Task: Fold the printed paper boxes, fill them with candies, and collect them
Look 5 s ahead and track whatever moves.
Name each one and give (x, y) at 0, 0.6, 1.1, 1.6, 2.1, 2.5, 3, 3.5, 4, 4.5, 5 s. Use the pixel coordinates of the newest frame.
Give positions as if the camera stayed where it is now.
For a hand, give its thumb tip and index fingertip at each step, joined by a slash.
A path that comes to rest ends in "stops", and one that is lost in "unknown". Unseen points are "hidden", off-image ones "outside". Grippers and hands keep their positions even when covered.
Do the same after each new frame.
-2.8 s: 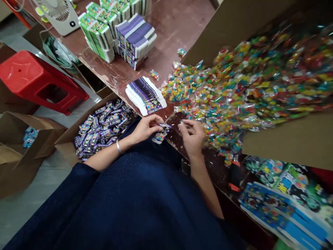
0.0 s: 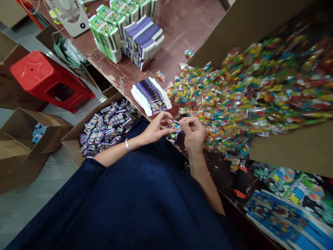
purple printed paper box: hidden hidden (158, 107) (159, 106) (169, 122) (169, 127) (174, 124) (170, 131) (170, 132) (169, 133) (168, 124)
left hand: (177, 132)/(171, 120) (170, 132)/(173, 124) (118, 123)/(121, 119) (155, 112)/(155, 101) (169, 124)/(164, 123) (170, 127)/(177, 127) (174, 122)/(171, 121) (174, 131)/(173, 122) (173, 131)/(169, 120) (172, 131)/(174, 122) (165, 125)/(161, 115)
right hand: (180, 122)/(184, 124) (176, 125)/(174, 128) (193, 123)/(191, 121) (167, 109)/(169, 102) (182, 114)/(184, 116) (172, 131)/(175, 119) (175, 127)/(176, 128) (177, 125)/(177, 124) (175, 125)/(178, 126) (175, 127)/(176, 127) (192, 126)/(193, 118)

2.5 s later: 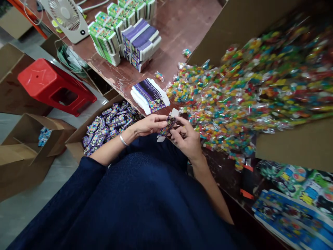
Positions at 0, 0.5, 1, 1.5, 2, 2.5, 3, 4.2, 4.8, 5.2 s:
purple printed paper box: (168, 126) (173, 123) (170, 130) (169, 132) (169, 133) (168, 124) (163, 119) (174, 131) (172, 130) (160, 127)
left hand: (169, 126)/(177, 127) (174, 122)/(171, 120) (174, 130)/(173, 121) (173, 131)/(169, 120) (172, 130)/(174, 121) (165, 125)/(161, 115) (163, 125)/(164, 117) (176, 134)/(174, 123) (172, 133)/(172, 120) (156, 127)/(159, 119)
right hand: (172, 130)/(175, 119) (174, 126)/(176, 128) (177, 124)/(177, 124) (175, 124)/(178, 125) (175, 126)/(176, 126) (193, 125)/(193, 117) (182, 129)/(182, 123) (179, 125)/(178, 125) (176, 122)/(179, 124) (175, 126)/(172, 120)

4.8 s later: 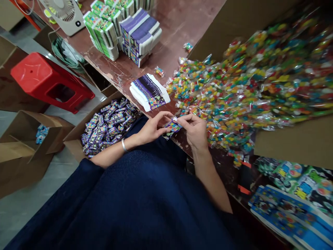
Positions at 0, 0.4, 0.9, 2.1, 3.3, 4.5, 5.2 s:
purple printed paper box: (172, 127) (161, 124) hidden hidden hidden hidden hidden
purple printed paper box: (157, 103) (157, 103) (157, 103) (168, 122) (170, 126) (164, 129) (167, 122)
clear packet of colorful candies: hidden hidden hidden hidden hidden (184, 114) (192, 112)
left hand: (172, 130)/(172, 117) (156, 124)/(159, 116) (143, 107)/(141, 100) (167, 128)/(175, 123) (172, 126)/(168, 116) (162, 126)/(154, 121) (165, 126)/(162, 124)
right hand: (176, 119)/(179, 121) (176, 123)/(172, 117) (174, 112)/(173, 107) (171, 126)/(173, 115) (177, 118)/(180, 117) (181, 115)/(183, 112) (195, 110)/(195, 110)

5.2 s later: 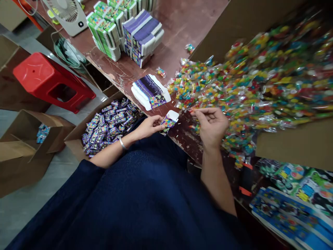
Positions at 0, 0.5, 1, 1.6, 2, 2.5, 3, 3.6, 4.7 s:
purple printed paper box: (169, 122) (165, 120) (169, 124) (176, 127) (177, 127) (173, 127) (167, 129) hidden hidden
purple printed paper box: hidden hidden hidden hidden hidden (158, 101) (158, 101) (157, 101) (165, 107)
clear packet of colorful candies: (194, 112) (184, 133) (183, 126) hidden hidden hidden hidden hidden hidden
left hand: (166, 127)/(163, 125) (164, 125)/(162, 121) (164, 129)/(166, 123) (174, 131)/(173, 125) (179, 130)/(177, 118) (176, 129)/(171, 119) (166, 128)/(168, 121) (148, 105)/(148, 97) (160, 109)/(158, 108)
right hand: (196, 111)/(197, 111) (181, 134)/(181, 132) (189, 125)/(191, 122) (180, 120)/(178, 122) (184, 123)/(186, 121) (179, 121)/(182, 122) (176, 121)/(172, 124) (172, 119)/(171, 117) (175, 106)/(178, 108)

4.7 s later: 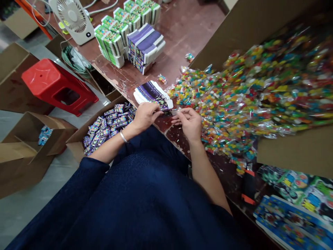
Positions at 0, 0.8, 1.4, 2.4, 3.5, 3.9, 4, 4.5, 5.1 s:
purple printed paper box: (168, 112) (172, 133) (176, 128) (171, 134) (160, 103) stops
purple printed paper box: hidden hidden hidden hidden (166, 111) (175, 137) (175, 136) (176, 130) (173, 132)
left hand: (162, 113)/(160, 113) (175, 137)/(178, 135) (176, 130)/(175, 115) (172, 134)/(175, 122) (160, 116)/(161, 109) (174, 144)/(178, 137) (175, 142)/(181, 136) (178, 135)/(179, 134) (174, 134)/(176, 123)
right hand: (177, 111)/(180, 114) (177, 134)/(182, 133) (180, 127)/(184, 119) (179, 124)/(180, 128) (176, 110)/(178, 112) (182, 134)/(185, 127) (178, 138)/(182, 127) (180, 135)/(187, 132) (179, 127)/(181, 124)

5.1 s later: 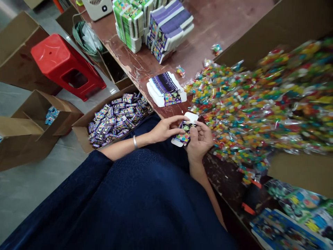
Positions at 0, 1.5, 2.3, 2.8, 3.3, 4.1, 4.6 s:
purple printed paper box: (185, 131) (179, 132) (178, 123) (181, 119) (178, 129) (174, 130) hidden
clear packet of colorful candies: hidden (193, 110) (185, 116) hidden hidden hidden hidden
left hand: (186, 134)/(189, 121) (176, 127)/(171, 118) (177, 132)/(178, 124) (181, 128)/(182, 110) (180, 130)/(180, 119) (176, 131)/(181, 117) (139, 112)/(145, 110)
right hand: (192, 127)/(194, 124) (191, 113)/(193, 106) (191, 117)/(189, 115) (185, 124)/(189, 114) (184, 123)/(191, 121) (182, 121)/(182, 124) (179, 127)/(177, 125)

